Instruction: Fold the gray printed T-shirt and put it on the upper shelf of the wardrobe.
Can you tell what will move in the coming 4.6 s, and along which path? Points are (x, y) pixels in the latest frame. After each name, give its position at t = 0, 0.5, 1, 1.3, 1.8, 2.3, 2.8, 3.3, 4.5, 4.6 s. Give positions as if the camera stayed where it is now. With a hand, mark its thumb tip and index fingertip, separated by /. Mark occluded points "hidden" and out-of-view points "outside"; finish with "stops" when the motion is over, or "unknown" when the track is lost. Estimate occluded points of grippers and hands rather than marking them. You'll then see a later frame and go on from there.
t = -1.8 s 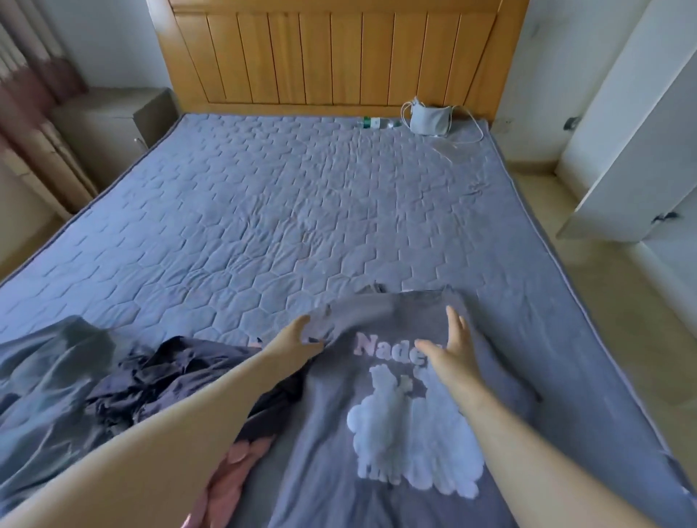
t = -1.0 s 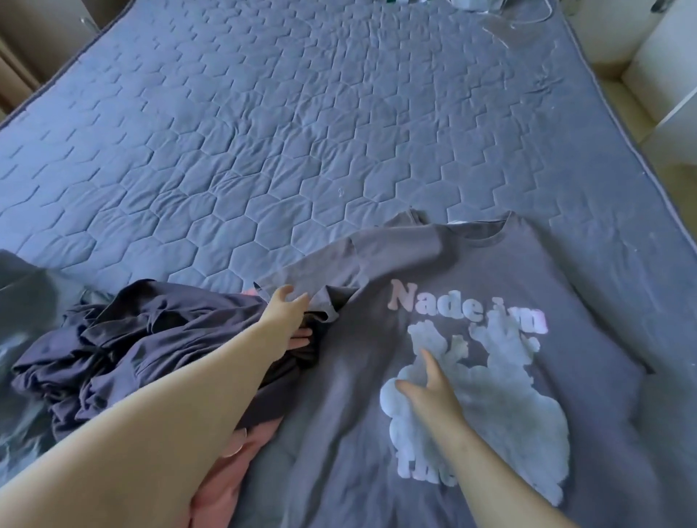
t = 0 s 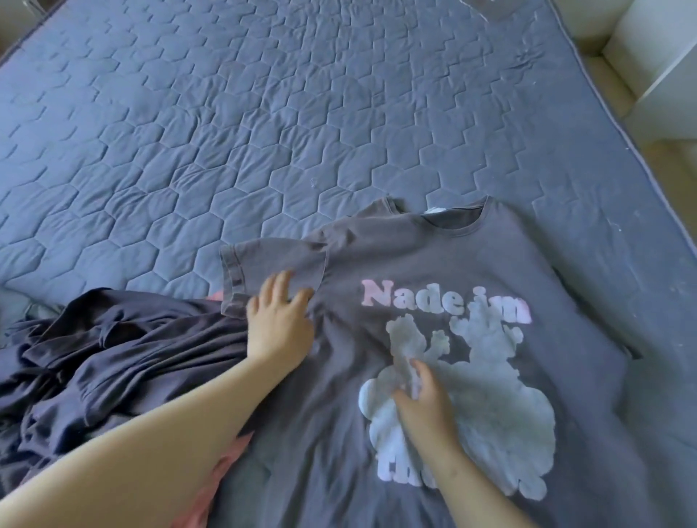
gray printed T-shirt: (446, 397) (447, 398) (429, 387) (464, 386) (437, 391) (439, 410) (431, 395) (431, 402) (435, 388) (433, 390)
left hand: (308, 315)/(314, 283) (462, 386)/(464, 348) (477, 400)/(457, 353) (479, 399)/(458, 352) (474, 395)/(460, 349) (477, 408)/(479, 370) (510, 411)/(496, 357) (483, 372)/(478, 352) (520, 237)/(505, 216) (508, 243)/(495, 222)
right hand: (399, 387)/(403, 361) (629, 386)/(642, 382) (578, 340)/(571, 347) (694, 285)/outside (621, 345)/(616, 365) (617, 426)/(614, 435) (597, 312)/(585, 325) (549, 328)/(532, 309) (578, 380)/(572, 367) (574, 379)/(572, 365)

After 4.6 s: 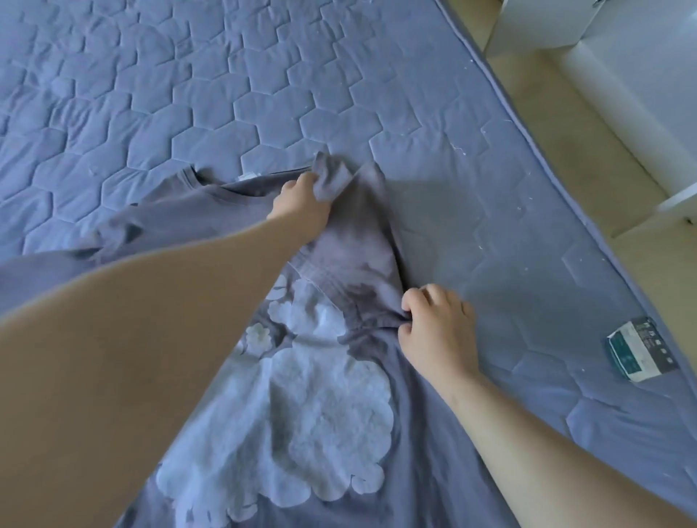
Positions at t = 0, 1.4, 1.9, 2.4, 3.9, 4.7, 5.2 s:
gray printed T-shirt: (283, 386) (231, 388) (249, 397) (251, 385) (285, 391) (314, 372) (310, 386)
left hand: (325, 195)/(314, 173) (5, 317)/(2, 319) (122, 255)/(126, 273) (74, 217)/(66, 229) (336, 249)/(330, 229) (352, 181)/(364, 145) (404, 220)/(381, 241)
right hand: (416, 338)/(411, 323) (202, 344)/(212, 308) (216, 335)/(216, 319) (190, 312)/(190, 317) (422, 307)/(423, 295) (431, 305)/(425, 314) (428, 334)/(447, 347)

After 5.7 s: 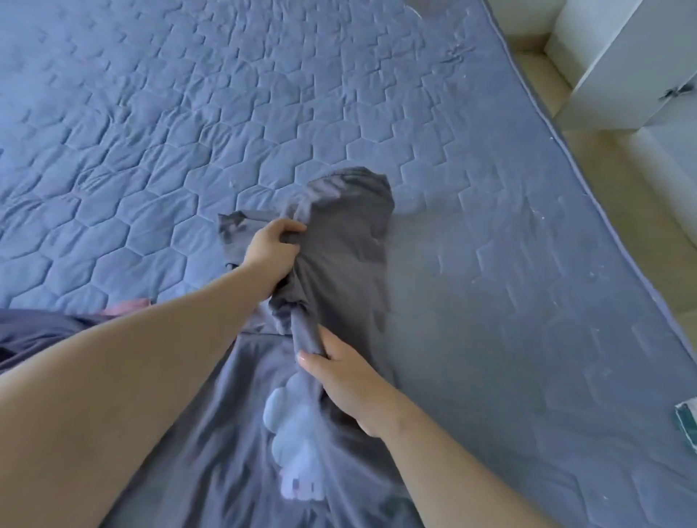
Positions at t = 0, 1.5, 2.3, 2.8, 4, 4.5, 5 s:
gray printed T-shirt: (316, 370) (248, 490) outside (265, 488) outside outside outside
left hand: (295, 244)/(309, 225) outside outside outside outside unknown
right hand: (304, 351)/(286, 318) outside outside outside outside unknown

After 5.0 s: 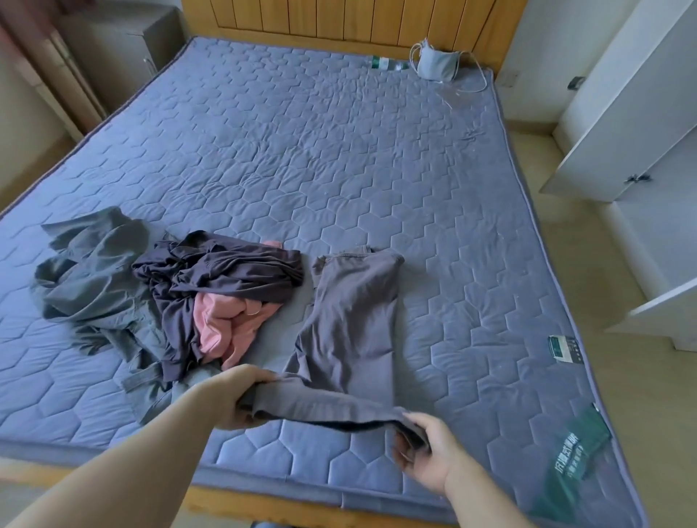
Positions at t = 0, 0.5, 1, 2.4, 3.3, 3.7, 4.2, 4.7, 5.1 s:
gray printed T-shirt: (346, 348) (352, 273) (351, 296) (356, 320) (358, 314) (352, 315) (352, 321) (350, 314) (339, 368)
left hand: (281, 388)/(281, 394) (323, 241)/(325, 250) (319, 309)/(314, 307) (381, 298)/(379, 303) (360, 300)/(364, 278) (332, 286)/(323, 288) (312, 335)/(302, 312) (309, 355)/(326, 340) (298, 389)/(301, 393)
right hand: (398, 423)/(398, 427) (397, 259)/(404, 266) (377, 310)/(386, 308) (383, 284)/(381, 284) (397, 263)/(377, 269) (380, 302)/(382, 306) (390, 346)/(393, 349) (378, 375)/(370, 357) (373, 402)/(374, 404)

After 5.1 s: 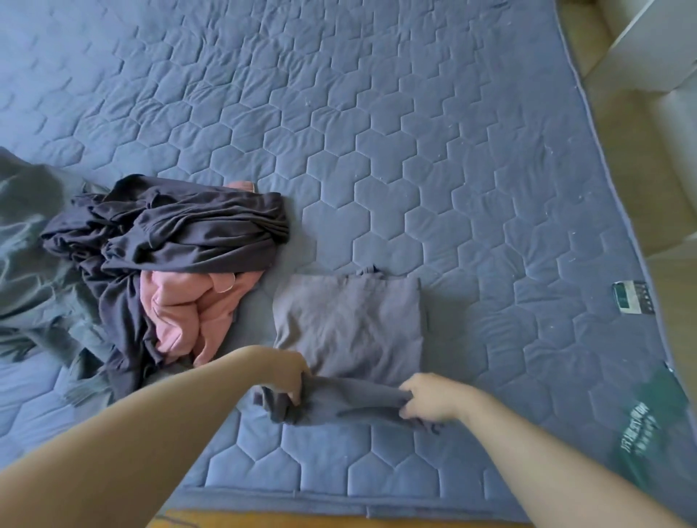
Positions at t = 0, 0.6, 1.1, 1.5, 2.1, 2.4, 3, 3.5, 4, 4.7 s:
gray printed T-shirt: (348, 351) (355, 334) (357, 321) (351, 327) (351, 327) (351, 327) (348, 346) (390, 390) (621, 493) outside
left hand: (296, 397)/(302, 398) (299, 294)/(295, 278) (295, 309)/(290, 298) (347, 314)/(346, 287) (348, 321)/(343, 295) (350, 318)/(341, 295) (355, 331)/(344, 325) (387, 348)/(387, 362) (645, 420)/(609, 438) outside
right hand: (401, 408)/(404, 416) (406, 350)/(410, 345) (413, 299)/(409, 304) (363, 315)/(366, 291) (358, 319)/(368, 292) (359, 315)/(370, 291) (364, 363)/(368, 370) (451, 375)/(421, 373) outside/(639, 470) unknown

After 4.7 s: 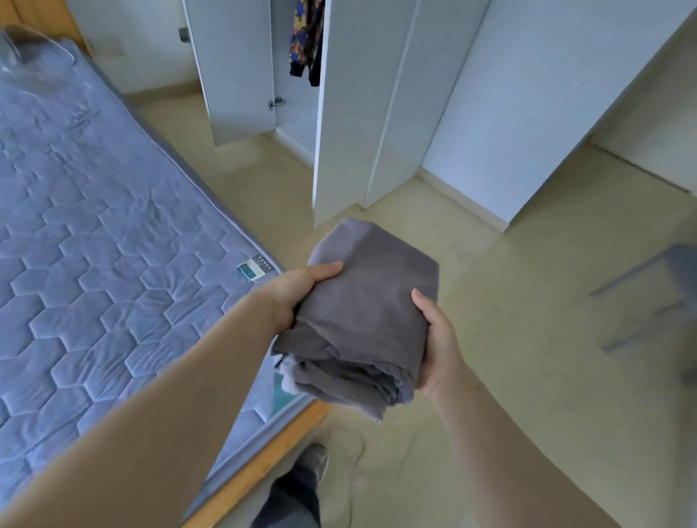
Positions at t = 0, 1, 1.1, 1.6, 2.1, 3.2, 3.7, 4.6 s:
gray printed T-shirt: (362, 316) (452, 93) (456, 64) outside outside outside outside outside
left hand: (347, 266)/(347, 287) (430, 63)/(425, 89) (432, 31)/(429, 58) outside outside outside outside outside
right hand: (406, 289)/(371, 296) (473, 68)/(452, 83) (474, 36)/(447, 57) outside outside outside outside outside

